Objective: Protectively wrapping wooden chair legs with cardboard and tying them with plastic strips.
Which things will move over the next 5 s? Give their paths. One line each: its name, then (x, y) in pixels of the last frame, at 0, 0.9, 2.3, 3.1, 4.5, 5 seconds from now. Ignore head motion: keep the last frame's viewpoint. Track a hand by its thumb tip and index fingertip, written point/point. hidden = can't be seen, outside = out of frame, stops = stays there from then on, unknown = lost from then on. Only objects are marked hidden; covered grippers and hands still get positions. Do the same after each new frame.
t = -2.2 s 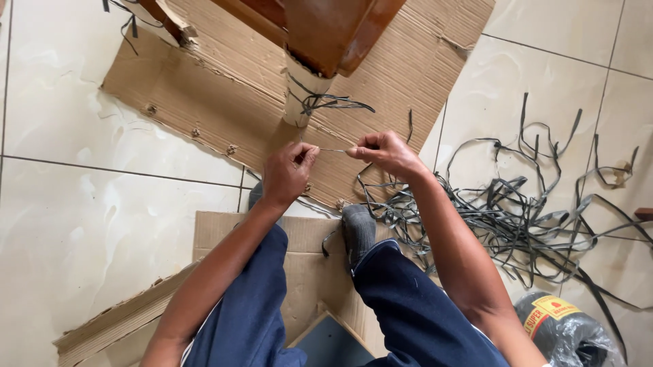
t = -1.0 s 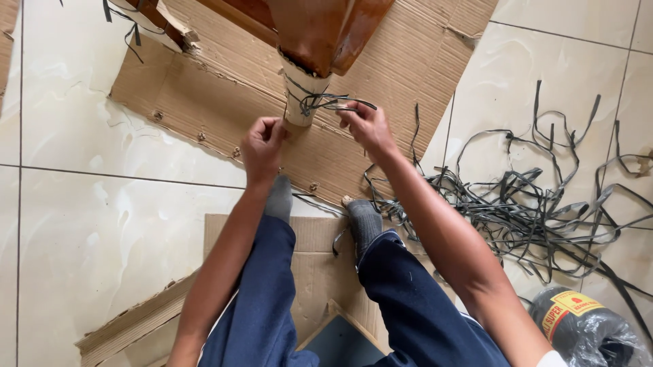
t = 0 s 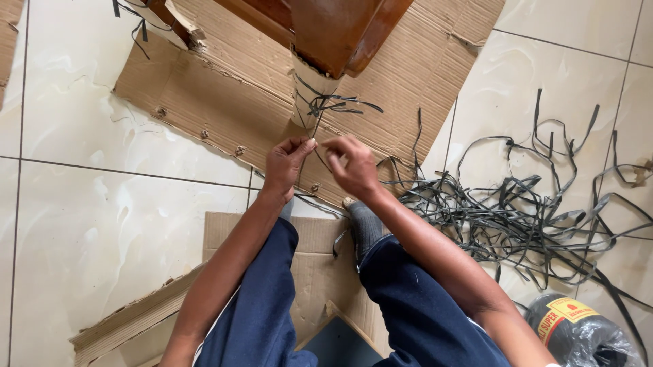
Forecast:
dark plastic strip: (315, 128) (306, 126) (306, 131) (304, 109) (313, 115) (317, 118)
left hand: (310, 143)/(311, 141) (300, 135)/(298, 133) (304, 136)/(300, 129) (288, 109)/(281, 115) (311, 112)/(315, 119) (312, 115)/(314, 117)
right hand: (330, 151)/(326, 148) (310, 139)/(308, 130) (317, 133)/(317, 127) (332, 108)/(339, 107) (318, 127)/(316, 119) (319, 126)/(320, 120)

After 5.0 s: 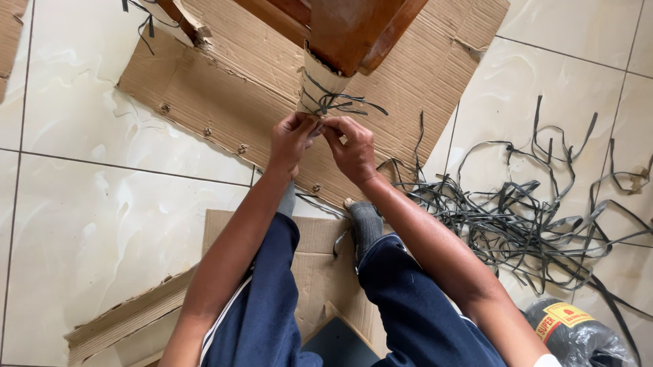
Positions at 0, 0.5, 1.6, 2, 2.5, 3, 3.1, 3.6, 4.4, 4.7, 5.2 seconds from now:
dark plastic strip: hidden hidden hidden hidden hidden hidden hidden hidden hidden (442, 183) (433, 156)
left hand: (314, 116)/(316, 117) (312, 117)/(315, 117) (314, 126)/(312, 118) (314, 124)/(309, 118) (310, 118)/(304, 116) (310, 119)/(303, 112) (312, 119)/(303, 111) (316, 135)/(311, 131) (353, 184)/(349, 183) (350, 183)/(346, 182) (354, 182)/(351, 180)
right hand: (322, 128)/(322, 121) (323, 123)/(325, 118) (322, 125)/(320, 120) (321, 125)/(319, 120) (333, 114)/(333, 110) (338, 106)/(343, 101) (338, 106)/(345, 101) (353, 144)/(356, 143) (435, 170)/(436, 168) (446, 187)/(449, 182) (435, 161)/(436, 159)

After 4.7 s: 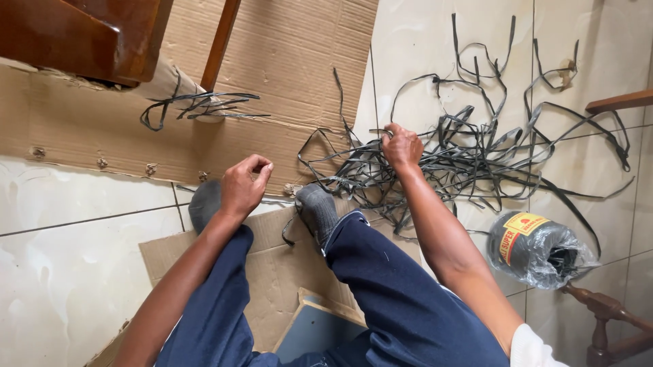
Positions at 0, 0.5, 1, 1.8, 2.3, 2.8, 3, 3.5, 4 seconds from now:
dark plastic strip: (380, 131) (357, 109) (253, 143) (275, 107) (240, 119) (233, 120) (234, 114) (240, 122) (240, 120)
left hand: (270, 164)/(267, 164) (272, 163)/(270, 162) (273, 160)/(272, 156) (193, 142)/(197, 146) (212, 116)/(210, 100) (197, 128)/(191, 129) (204, 127)/(206, 127) (236, 127)/(237, 126) (243, 128)/(244, 130)
right hand: (384, 135)/(386, 129) (360, 113)/(361, 110) (262, 143)/(259, 140) (283, 113)/(288, 120) (239, 108)/(237, 114) (255, 105)/(259, 112) (260, 108)/(263, 112) (241, 132)/(249, 134) (244, 143)/(243, 140)

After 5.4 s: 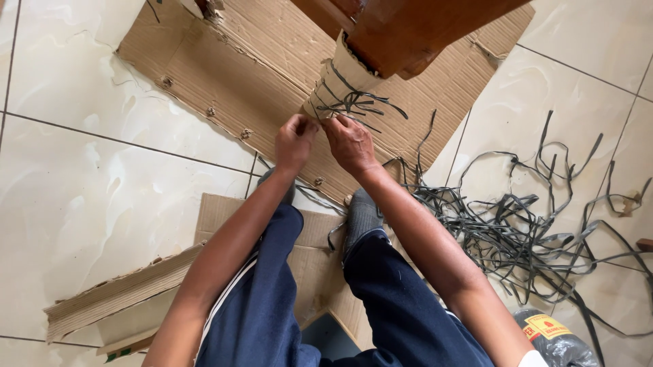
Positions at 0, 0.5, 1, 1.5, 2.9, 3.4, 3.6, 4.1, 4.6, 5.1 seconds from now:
left hand: (317, 122)/(314, 124) (319, 118)/(320, 119) (319, 127)/(321, 117) (312, 122)/(312, 113) (308, 121)/(311, 115) (319, 123)/(316, 119) (321, 117)/(314, 117) (320, 110)/(320, 110) stops
right hand: (325, 126)/(324, 120) (328, 122)/(331, 118) (329, 125)/(327, 120) (336, 118)/(339, 114) (339, 125)/(336, 117) (327, 122)/(322, 112) (326, 119)/(323, 112) stops

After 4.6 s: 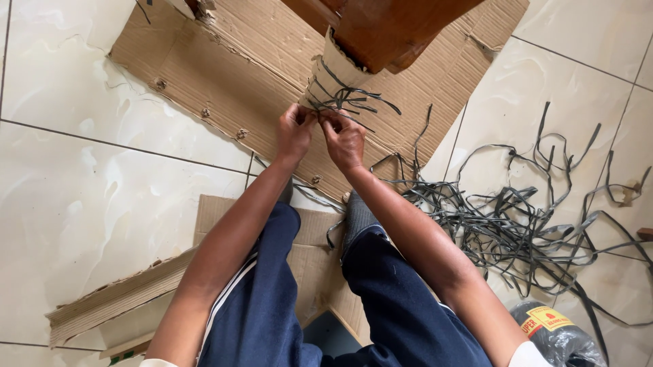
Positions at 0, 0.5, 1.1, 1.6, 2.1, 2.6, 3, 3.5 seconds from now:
right hand: (322, 118)/(323, 112) (320, 120)/(320, 115) (320, 120)/(320, 114) (321, 118)/(321, 112) (321, 118)/(323, 114) (328, 124)/(330, 124) (326, 130)/(331, 132) (321, 136)/(329, 138)

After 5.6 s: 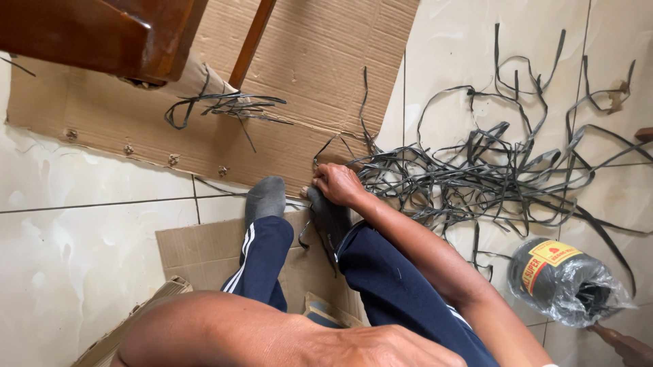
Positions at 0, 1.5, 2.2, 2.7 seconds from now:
dark plastic strip: (361, 110) (361, 110) (360, 112) (400, 114)
left hand: outside (333, 191)/(323, 194) (330, 183)/(326, 191) (329, 182)/(326, 189)
right hand: (315, 180)/(319, 177) (402, 132)/(406, 133) (369, 139)/(373, 136) (410, 99)/(409, 99)

